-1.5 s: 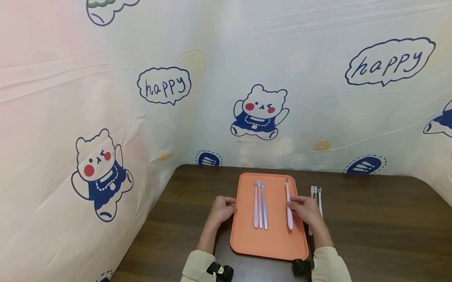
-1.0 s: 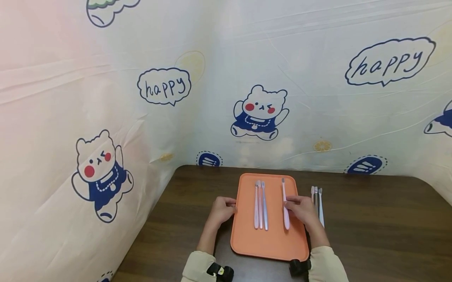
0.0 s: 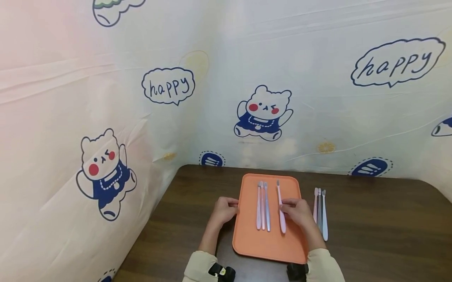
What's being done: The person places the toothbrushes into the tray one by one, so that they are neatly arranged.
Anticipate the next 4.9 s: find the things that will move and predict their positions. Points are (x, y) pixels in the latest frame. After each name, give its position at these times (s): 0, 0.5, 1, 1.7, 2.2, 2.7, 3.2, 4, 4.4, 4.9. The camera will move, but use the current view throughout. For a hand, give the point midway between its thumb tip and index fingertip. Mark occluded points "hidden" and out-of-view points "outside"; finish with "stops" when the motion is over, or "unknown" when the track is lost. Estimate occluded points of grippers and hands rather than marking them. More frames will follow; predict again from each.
pink toothbrush: (281, 207) (277, 208) (275, 207) stops
right hand: (275, 205) (272, 205) (269, 205) (265, 204) (265, 206) (267, 205) (271, 202) (282, 201) (286, 200) (295, 200)

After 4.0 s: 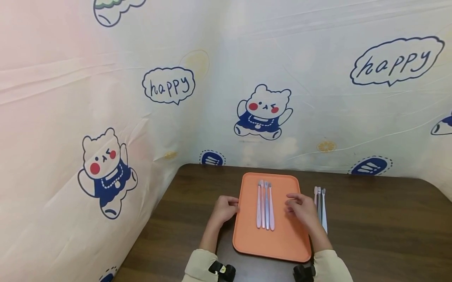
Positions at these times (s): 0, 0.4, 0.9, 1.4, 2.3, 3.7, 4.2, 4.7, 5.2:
right hand: (282, 199) (286, 199) (295, 198) (310, 199) (317, 201) (322, 209) (319, 212) stops

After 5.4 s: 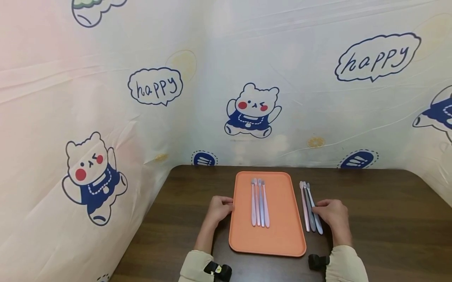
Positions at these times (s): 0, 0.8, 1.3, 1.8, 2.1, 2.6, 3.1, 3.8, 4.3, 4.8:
light blue toothbrush: (315, 208) (316, 210) (318, 207) (313, 204) (308, 203) (302, 204) (297, 202) (291, 201) (285, 202) (278, 204)
right hand: (310, 208) (310, 208) (311, 205) (307, 203) (302, 203) (296, 202) (291, 201) (285, 200) (279, 201) (271, 202)

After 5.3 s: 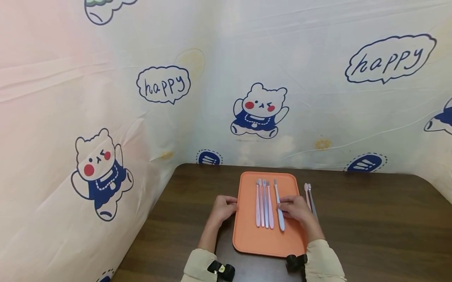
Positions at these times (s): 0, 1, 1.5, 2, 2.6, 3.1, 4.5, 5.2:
right hand: (273, 203) (269, 203) (269, 203) (271, 203) (275, 202) (280, 195) (295, 198) (312, 202)

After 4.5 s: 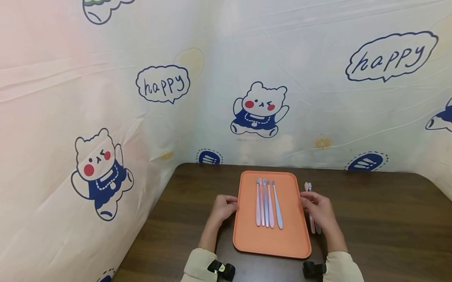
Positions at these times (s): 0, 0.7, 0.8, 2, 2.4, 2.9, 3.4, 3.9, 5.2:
gray toothbrush: (310, 188) (310, 188) (310, 188) (320, 209) (322, 208) (324, 207) (326, 205) (324, 205) (307, 200)
right hand: (295, 197) (312, 201) (313, 202) (313, 212) (312, 211) (314, 211) (315, 212) (314, 210) (300, 206)

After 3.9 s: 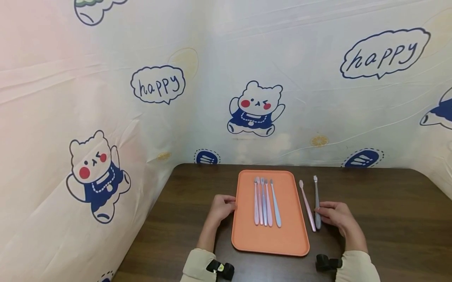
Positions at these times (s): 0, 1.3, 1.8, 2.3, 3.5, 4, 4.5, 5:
gray toothbrush: (317, 203) (302, 199) (299, 199) (294, 199) (284, 202) (283, 202) stops
right hand: (312, 207) (298, 204) (295, 203) (290, 203) (279, 204) (277, 205) stops

